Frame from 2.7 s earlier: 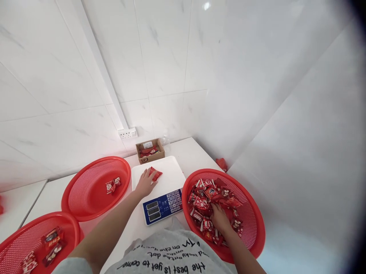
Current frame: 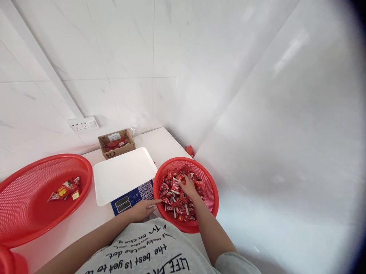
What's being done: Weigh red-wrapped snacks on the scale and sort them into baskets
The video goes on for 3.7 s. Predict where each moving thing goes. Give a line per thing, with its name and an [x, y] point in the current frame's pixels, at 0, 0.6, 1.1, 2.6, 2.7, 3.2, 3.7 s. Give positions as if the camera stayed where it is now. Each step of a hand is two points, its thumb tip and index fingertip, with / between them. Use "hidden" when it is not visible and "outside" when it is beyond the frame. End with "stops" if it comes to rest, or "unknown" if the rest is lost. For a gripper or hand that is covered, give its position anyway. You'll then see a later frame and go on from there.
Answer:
small dark red snack packet: hidden hidden hidden hidden hidden [140, 200] [127, 186]
square red snack packet: hidden hidden hidden [181, 189] [180, 190] [159, 199] [162, 198]
left hand: [158, 208]/[164, 201] [158, 209]/[163, 201] [158, 209]/[163, 202] [118, 177]/[109, 173] [120, 180]/[113, 174] [142, 195]/[138, 198] [135, 192]/[136, 192]
right hand: [178, 180]/[182, 174] [177, 189]/[179, 178] [182, 180]/[182, 179] [174, 185]/[178, 183] [171, 187]/[175, 185] [150, 204]/[153, 198] [153, 202]/[155, 195]

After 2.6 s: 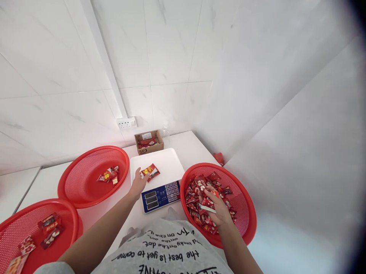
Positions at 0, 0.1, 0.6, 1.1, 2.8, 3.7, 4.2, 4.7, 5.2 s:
small dark red snack packet: hidden hidden [172, 195] [159, 180] [159, 180] [159, 180] [159, 180] hidden hidden
square red snack packet: [213, 194] [212, 196] [189, 199] [192, 199] [165, 166] stops
red and black snack packet: hidden hidden hidden hidden hidden [178, 197] [153, 169] [158, 166] [158, 165]
left hand: [151, 171]/[143, 166] [153, 174]/[146, 168] [172, 191]/[168, 194] [165, 188]/[165, 188] [166, 199]/[166, 195] [180, 196]/[180, 194] [161, 171]/[157, 167] [168, 181]/[166, 169] [173, 188]/[172, 175]
right hand: [204, 189]/[208, 188] [202, 191]/[205, 190] [180, 201]/[181, 197] [183, 201]/[183, 195] [200, 206]/[201, 197] [180, 201]/[178, 199] [185, 199]/[183, 199] [201, 206]/[201, 196] [200, 206]/[200, 195]

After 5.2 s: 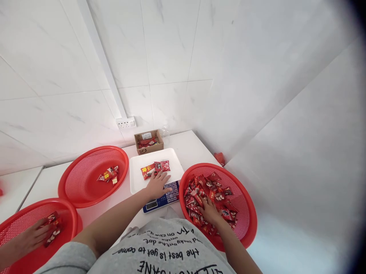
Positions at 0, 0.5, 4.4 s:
square red snack packet: [165, 165] [167, 168] [164, 177]
left hand: [172, 189]/[171, 176] [174, 181]/[173, 172] unknown

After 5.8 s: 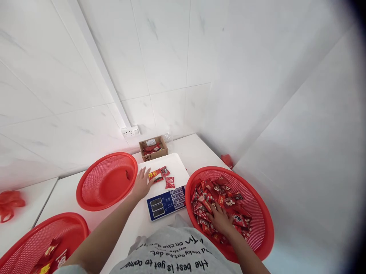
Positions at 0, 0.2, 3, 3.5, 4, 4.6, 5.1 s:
red, yellow and white snack packet: [154, 175] [152, 175] [119, 189] stops
left hand: [152, 177]/[149, 168] [169, 176]/[163, 166] unknown

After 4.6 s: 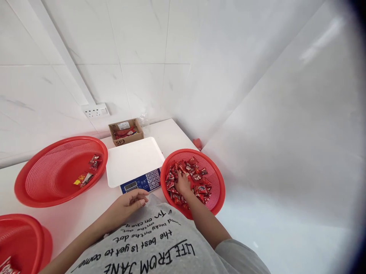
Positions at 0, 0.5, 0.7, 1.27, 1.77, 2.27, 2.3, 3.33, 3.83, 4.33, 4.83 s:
red snack packet with white oval logo: hidden hidden hidden hidden [162, 184] [135, 169] [133, 166] [127, 163] stops
red snack packet with white dots: hidden hidden hidden hidden [166, 188] [161, 179] [160, 178] [134, 186] [136, 187] stops
left hand: [146, 200]/[149, 196] [148, 199]/[151, 194] [149, 198]/[152, 194] [150, 200]/[152, 195] [158, 188]/[160, 177] [132, 171]/[131, 167] [131, 170]/[129, 166] [136, 182]/[138, 183] [137, 182]/[140, 183] stops
right hand: [176, 182]/[178, 170] [183, 178]/[182, 172] [185, 176]/[185, 170] [176, 186]/[174, 179] [165, 188]/[163, 191] [162, 180]/[161, 180] [162, 180]/[160, 180] [187, 193]/[189, 178] [191, 183]/[195, 173] [186, 200]/[186, 179] [192, 184]/[200, 172]

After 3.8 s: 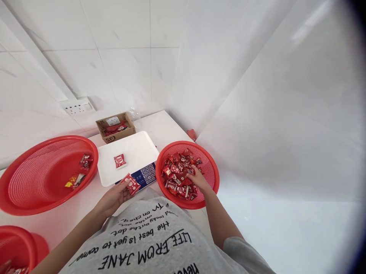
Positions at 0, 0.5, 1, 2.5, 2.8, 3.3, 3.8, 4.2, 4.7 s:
red snack packet with white dots: [131, 184] [130, 186] [132, 186] [140, 196] [131, 196] [126, 166] [124, 171] [129, 177] [131, 194]
red snack packet with white ends: hidden hidden [191, 170] [146, 176] [146, 172] [153, 176] [157, 177] [154, 179] [156, 180]
narrow dark red snack packet: hidden hidden hidden hidden [130, 180] [125, 153] [130, 155] stops
red patterned snack packet: hidden hidden hidden hidden [125, 186] [126, 177] [126, 170] [126, 164] [131, 164]
left hand: [132, 180]/[135, 180] [129, 182]/[133, 182] [132, 182]/[136, 181] [142, 184]/[142, 179] [132, 183]/[134, 180] [128, 153]/[129, 156] [129, 162]/[124, 162] [134, 166]/[129, 162] [135, 179]/[137, 180]
right hand: [186, 175]/[190, 164] [183, 190]/[182, 171] [187, 175]/[194, 163] [153, 173]/[152, 170] [151, 170]/[152, 168] [159, 174]/[159, 172] [163, 176]/[163, 174] [160, 178]/[161, 175] [160, 179]/[161, 177]

